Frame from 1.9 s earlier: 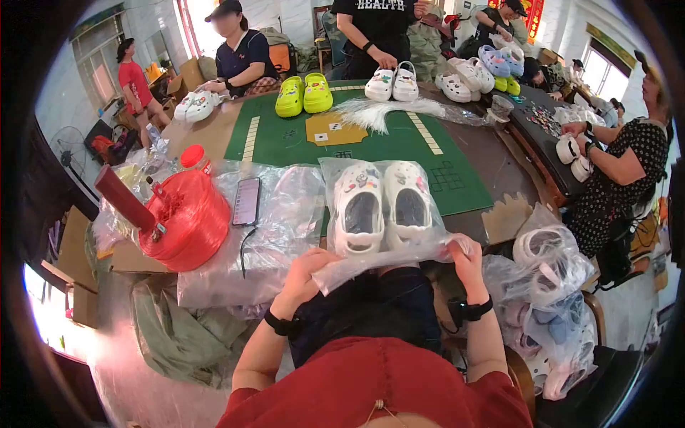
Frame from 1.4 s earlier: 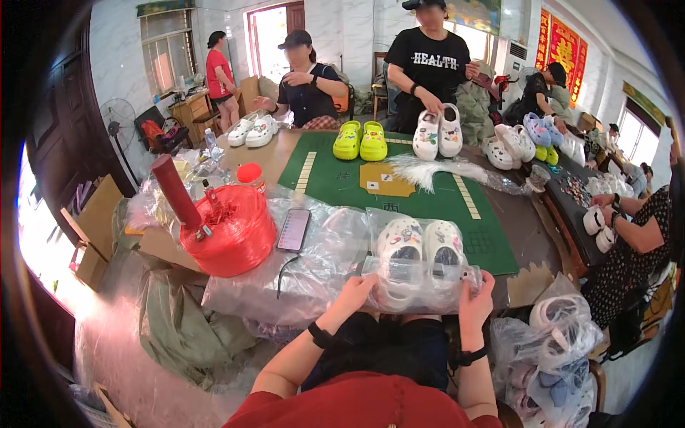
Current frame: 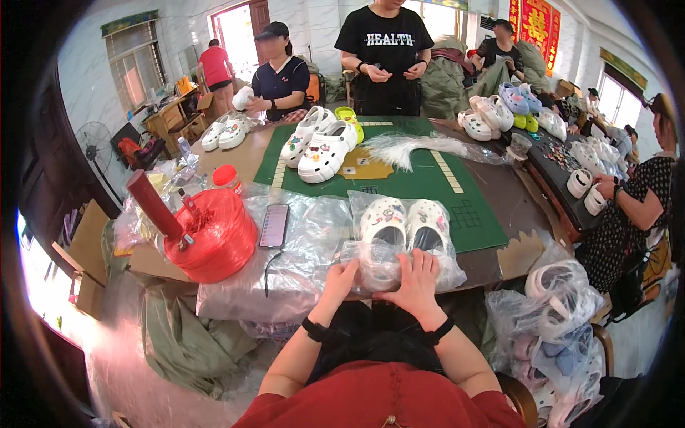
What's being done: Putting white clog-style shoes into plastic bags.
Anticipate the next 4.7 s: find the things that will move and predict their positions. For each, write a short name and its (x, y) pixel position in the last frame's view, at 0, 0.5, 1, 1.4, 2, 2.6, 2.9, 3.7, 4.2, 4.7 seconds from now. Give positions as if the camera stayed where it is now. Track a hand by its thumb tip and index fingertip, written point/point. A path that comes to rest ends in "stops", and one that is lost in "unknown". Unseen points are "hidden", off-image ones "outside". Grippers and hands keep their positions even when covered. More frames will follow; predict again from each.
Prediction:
bagged pair of white clogs: (404, 240) (412, 233) (498, 248) (615, 321) (599, 354) (599, 336) (599, 336) hidden hidden hidden
white clog with colorful charms: (326, 153) (326, 153) (326, 153) (326, 153) (326, 153) (326, 153) (326, 153) (348, 133) (349, 151) (348, 241)
white clog with green charms: (305, 134) (305, 134) (305, 134) (305, 134) (305, 134) (305, 134) (305, 134) (304, 140) (330, 157) (370, 184)
left hand: (357, 260)/(360, 272) (322, 257)/(319, 249) (327, 261)/(326, 257) (325, 265)/(325, 262) (338, 268)/(336, 264) (338, 269)/(337, 264) (340, 272)/(338, 268) (345, 277)/(343, 271) (349, 276)/(342, 262) (355, 263)/(337, 246)
right hand: (378, 295)/(401, 256) (374, 288)/(398, 256) (448, 312)/(484, 285) (588, 341)/(624, 326) (586, 357)/(612, 350) (429, 242)/(439, 229) (360, 172)/(364, 161) (347, 145)/(355, 133) (356, 152)/(364, 140) (400, 223)/(398, 201)

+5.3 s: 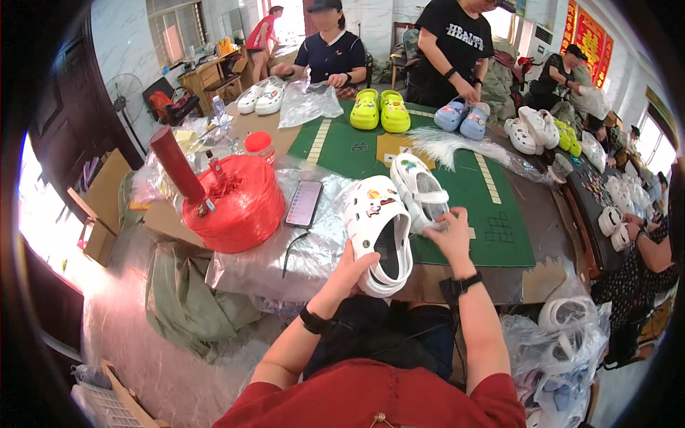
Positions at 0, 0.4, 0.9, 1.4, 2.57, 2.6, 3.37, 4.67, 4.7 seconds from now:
white clog with colorful charms: (378, 233) (416, 235) (411, 233) (411, 242) (408, 246) (408, 249) (417, 240) stops
white clog with green charms: (420, 192) (459, 253) (457, 250) (460, 248) (473, 261) stops
clear plastic bag: (424, 214) (454, 277) (448, 275) (442, 273) (473, 255) (472, 259) (418, 307) (424, 288) (424, 286)
left hand: (376, 256)/(365, 237) (406, 254)/(399, 233) (406, 248)/(389, 224) (411, 298)/(409, 280) (431, 303)/(438, 256) (430, 308)/(436, 253) (396, 283)/(404, 274) (326, 243)/(337, 236) (327, 239)/(337, 233)
right hand: (427, 231)/(440, 223) (444, 294)/(466, 294) (439, 293)/(457, 287) (448, 253)/(449, 249) (473, 290)/(474, 293) (471, 293)/(474, 297) (456, 302)/(458, 292) (508, 286)/(511, 271) (509, 282)/(512, 266)

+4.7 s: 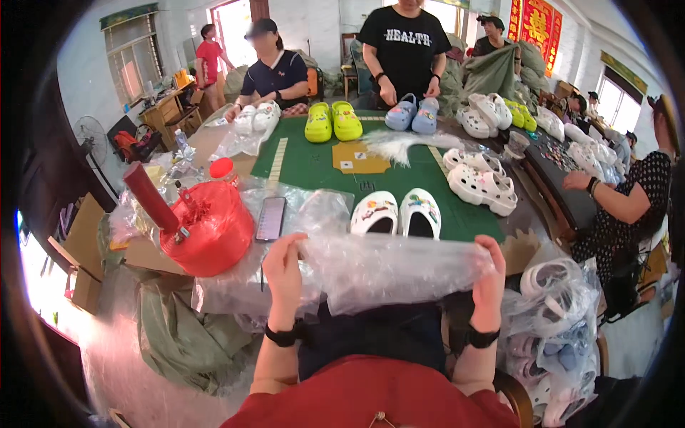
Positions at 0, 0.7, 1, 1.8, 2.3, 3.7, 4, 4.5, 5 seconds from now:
clear plastic bag: (392, 273) (372, 243) (400, 256) (396, 257) (401, 266) (364, 279) (383, 265) (383, 255) (350, 227)
left hand: (294, 244)/(302, 237) (323, 242)/(319, 237) (374, 250)/(349, 228) (329, 221)/(325, 209) (342, 246)/(332, 213) (327, 224)/(327, 214) (315, 219)/(298, 185) (338, 253)/(324, 222) (325, 222)/(294, 199)
right hand: (476, 255)/(476, 240) (443, 272)/(441, 249) (392, 320)/(446, 224) (462, 257)/(465, 254) (483, 263)/(486, 258) (434, 258)/(450, 246) (470, 227)/(477, 230) (443, 232)/(458, 211) (388, 284)/(402, 256)

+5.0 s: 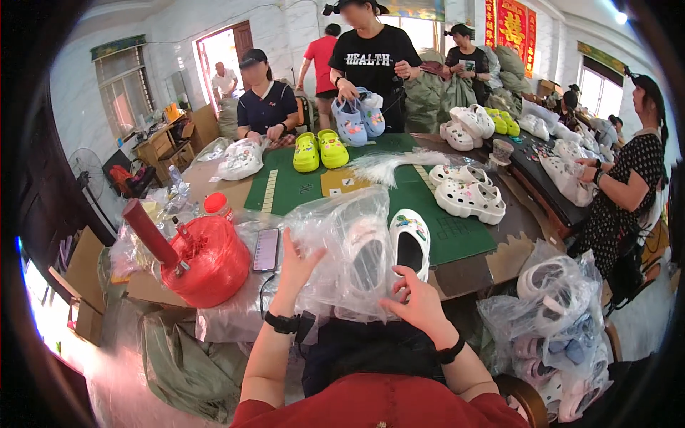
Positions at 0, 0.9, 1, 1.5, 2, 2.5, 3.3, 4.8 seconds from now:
white clog with colorful charms: (367, 260) (367, 260) (367, 260) (368, 262) (456, 272) (483, 283) (427, 317) (399, 308)
white clog with green charms: (410, 248) (410, 248) (410, 248) (410, 247) (483, 251) (513, 255) hidden (433, 270)
clear plastic bag: (342, 251) (342, 266) (347, 264) (325, 241) (368, 225) (382, 250) (380, 232) (397, 246)
left hand: (318, 249)/(288, 229) (337, 320)/(321, 277) (326, 314)/(320, 281) (288, 264)/(288, 251) (338, 255)/(339, 231) (354, 275)/(355, 244) (366, 274)/(363, 242) (365, 298)/(406, 284)
right hand: (382, 303)/(395, 275) (407, 274)/(408, 262) (417, 267)/(415, 256) (385, 257)/(401, 252) (483, 275)/(484, 268) (510, 291)/(509, 282) (450, 306)/(446, 292) (427, 302)/(432, 294)

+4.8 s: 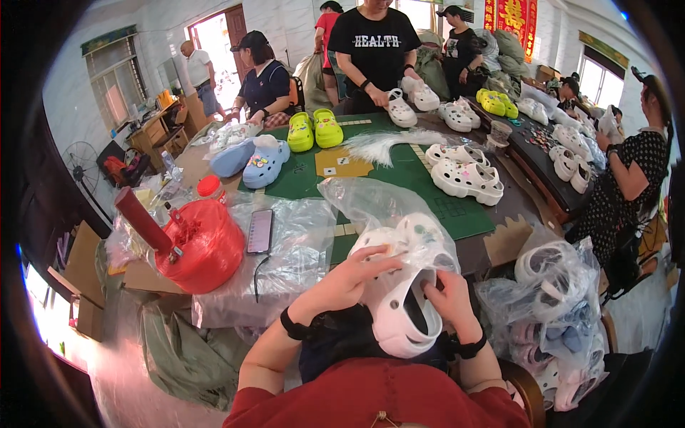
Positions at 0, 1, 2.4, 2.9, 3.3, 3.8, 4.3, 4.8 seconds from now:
white clog with colorful charms: (394, 291) (357, 247) (358, 224) (358, 224) (362, 229) (363, 231) (359, 232) (362, 227)
white clog with green charms: (428, 251) (406, 237) (405, 224) (405, 224) (408, 229) (408, 229) (405, 230) (412, 229)
clear plastic bag: (391, 227) (379, 237) (384, 239) (382, 240) (383, 239) (384, 243) (381, 244) (385, 237)
left hand: (359, 281)/(401, 265) (333, 290)/(337, 259) (322, 283)/(321, 264) (336, 263)/(319, 246) (355, 279)/(337, 254) (360, 284)/(336, 257) (354, 303)/(337, 257) (340, 291)/(332, 258)
right hand: (422, 285)/(428, 276) (393, 303)/(390, 273) (447, 275)/(450, 264) (433, 259)/(446, 244) (414, 272)/(426, 251) (368, 280)/(385, 244) (352, 285)/(376, 245) (349, 284)/(368, 246)

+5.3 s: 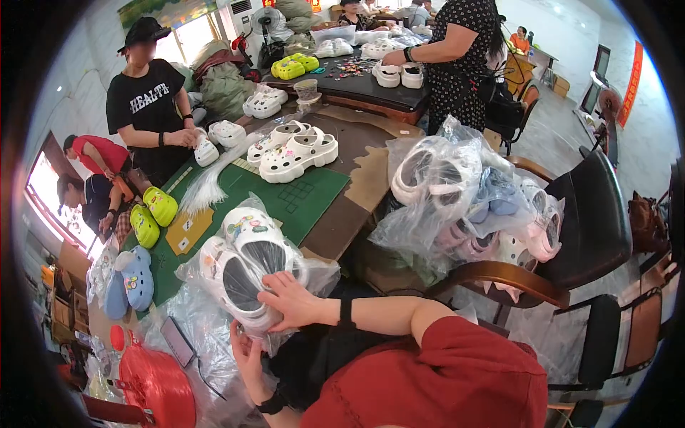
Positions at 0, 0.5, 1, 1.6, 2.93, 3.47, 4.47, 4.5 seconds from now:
white clog with colorful charms: (236, 284) (352, 186) (512, 176) (500, 177) hidden hidden hidden hidden
white clog with green charms: (262, 246) (388, 161) (529, 172) (512, 167) hidden hidden hidden hidden
clear plastic bag: (255, 273) (372, 199) (521, 186) (506, 187) hidden hidden hidden hidden
white platform clog with strap: (299, 157) (299, 157) (299, 157) (299, 157) (252, 224) (231, 297) (234, 288) (233, 288)
white platform clog with strap: (278, 139) (278, 139) (278, 139) (278, 139) (261, 166) (271, 203) (267, 248) (264, 254)
left hand: (257, 341)/(235, 319) (254, 337)/(240, 320) (256, 337)/(244, 322) (258, 338)/(246, 323) (264, 332)/(253, 316) (273, 329)/(234, 317) (273, 329)/(257, 315) (270, 332)/(254, 317)
right hand: (273, 329)/(261, 295) (378, 239)/(399, 193) (500, 195)/(518, 168) (393, 181)/(394, 153) (264, 224)/(269, 215) (265, 325)/(251, 312) (293, 280)/(292, 244) (291, 287)/(289, 251)

